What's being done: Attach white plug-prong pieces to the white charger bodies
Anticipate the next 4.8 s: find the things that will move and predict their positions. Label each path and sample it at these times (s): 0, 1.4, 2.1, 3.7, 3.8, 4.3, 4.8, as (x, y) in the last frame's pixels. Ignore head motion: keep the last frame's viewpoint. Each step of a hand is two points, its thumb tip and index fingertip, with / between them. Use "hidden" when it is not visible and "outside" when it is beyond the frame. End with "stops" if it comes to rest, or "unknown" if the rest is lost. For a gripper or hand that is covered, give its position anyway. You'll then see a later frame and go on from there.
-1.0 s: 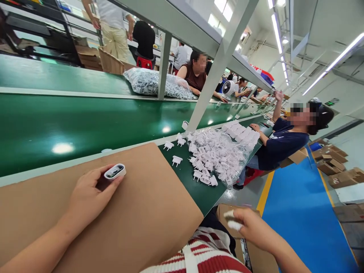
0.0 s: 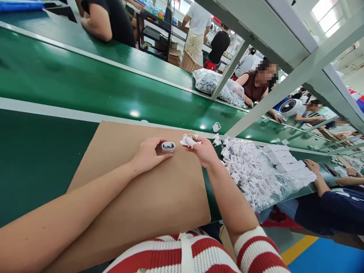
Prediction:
white charger body: (217, 127) (217, 127) (217, 127) (217, 127) (217, 127) (217, 127) (174, 139)
handful of white plug-prong pieces: (188, 141) (176, 151) (195, 154) (189, 162) (188, 163) (186, 166) (197, 157)
right hand: (184, 141)/(185, 136) (175, 150)/(170, 147) (194, 155)/(192, 141) (190, 164)/(188, 158) (189, 165)/(186, 159) (188, 166)/(184, 165) (197, 158)/(195, 152)

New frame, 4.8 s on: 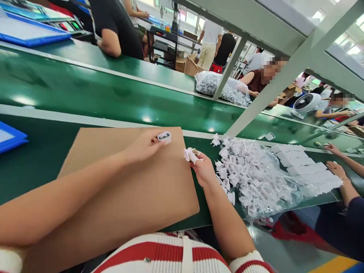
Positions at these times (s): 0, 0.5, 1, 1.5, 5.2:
white charger body: (164, 137) (165, 164) (155, 161) (153, 160) hidden
handful of white plug-prong pieces: (191, 155) (183, 163) (177, 165) (175, 167) hidden
left hand: (166, 140)/(167, 133) (174, 171)/(175, 164) (173, 170)/(174, 166) (173, 169)/(174, 166) (145, 175)/(156, 157)
right hand: (187, 156)/(188, 150) (179, 160)/(183, 157) (175, 164)/(172, 157) (172, 165)/(168, 161) (207, 145)/(206, 135)

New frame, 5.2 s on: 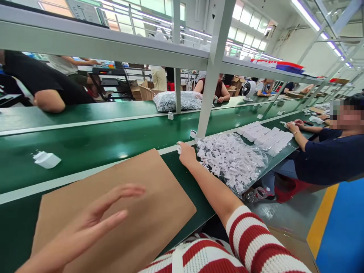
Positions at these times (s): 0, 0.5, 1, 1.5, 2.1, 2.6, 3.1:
white charger body: (193, 134) (193, 134) (193, 134) (174, 137) (106, 198) (126, 188) (123, 190)
handful of white plug-prong pieces: (179, 149) (173, 161) (163, 182) (171, 163) (163, 170) (156, 180) (152, 182)
left hand: (129, 204)/(136, 184) (143, 201)/(142, 186) (181, 140)/(175, 134) (169, 143)/(166, 137) (151, 186)/(152, 179) (151, 187)/(152, 184) (151, 186)/(151, 186)
right hand: (182, 152)/(178, 145) (168, 159)/(170, 155) (167, 184)/(161, 180) (168, 166)/(165, 161) (161, 173)/(158, 166) (155, 179)/(147, 176) (156, 181)/(145, 183)

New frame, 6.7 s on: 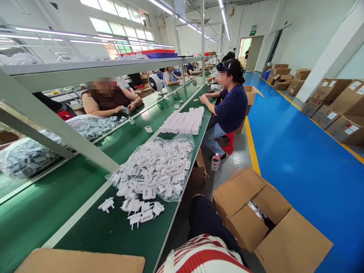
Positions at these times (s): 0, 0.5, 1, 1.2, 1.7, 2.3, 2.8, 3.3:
handful of white plug-prong pieces: hidden hidden (211, 169) (177, 183) hidden hidden hidden hidden
white plug-prong piece: (107, 205) (107, 205) (107, 205) (107, 205) (93, 205) outside outside outside

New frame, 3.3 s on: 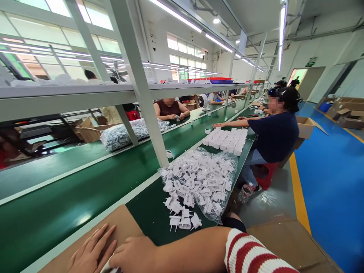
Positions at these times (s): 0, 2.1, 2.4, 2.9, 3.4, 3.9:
white charger body: (169, 154) (169, 154) (169, 154) (169, 154) (88, 221) outside
white plug-prong piece: (109, 268) hidden outside (117, 270) (124, 221) (108, 256)

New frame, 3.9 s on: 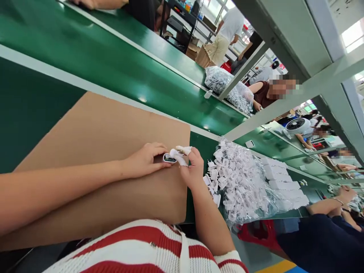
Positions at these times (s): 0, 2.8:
left hand: (173, 165)/(172, 158) (188, 126)/(201, 121)
right hand: (179, 155)/(176, 147) (163, 164)/(168, 158)

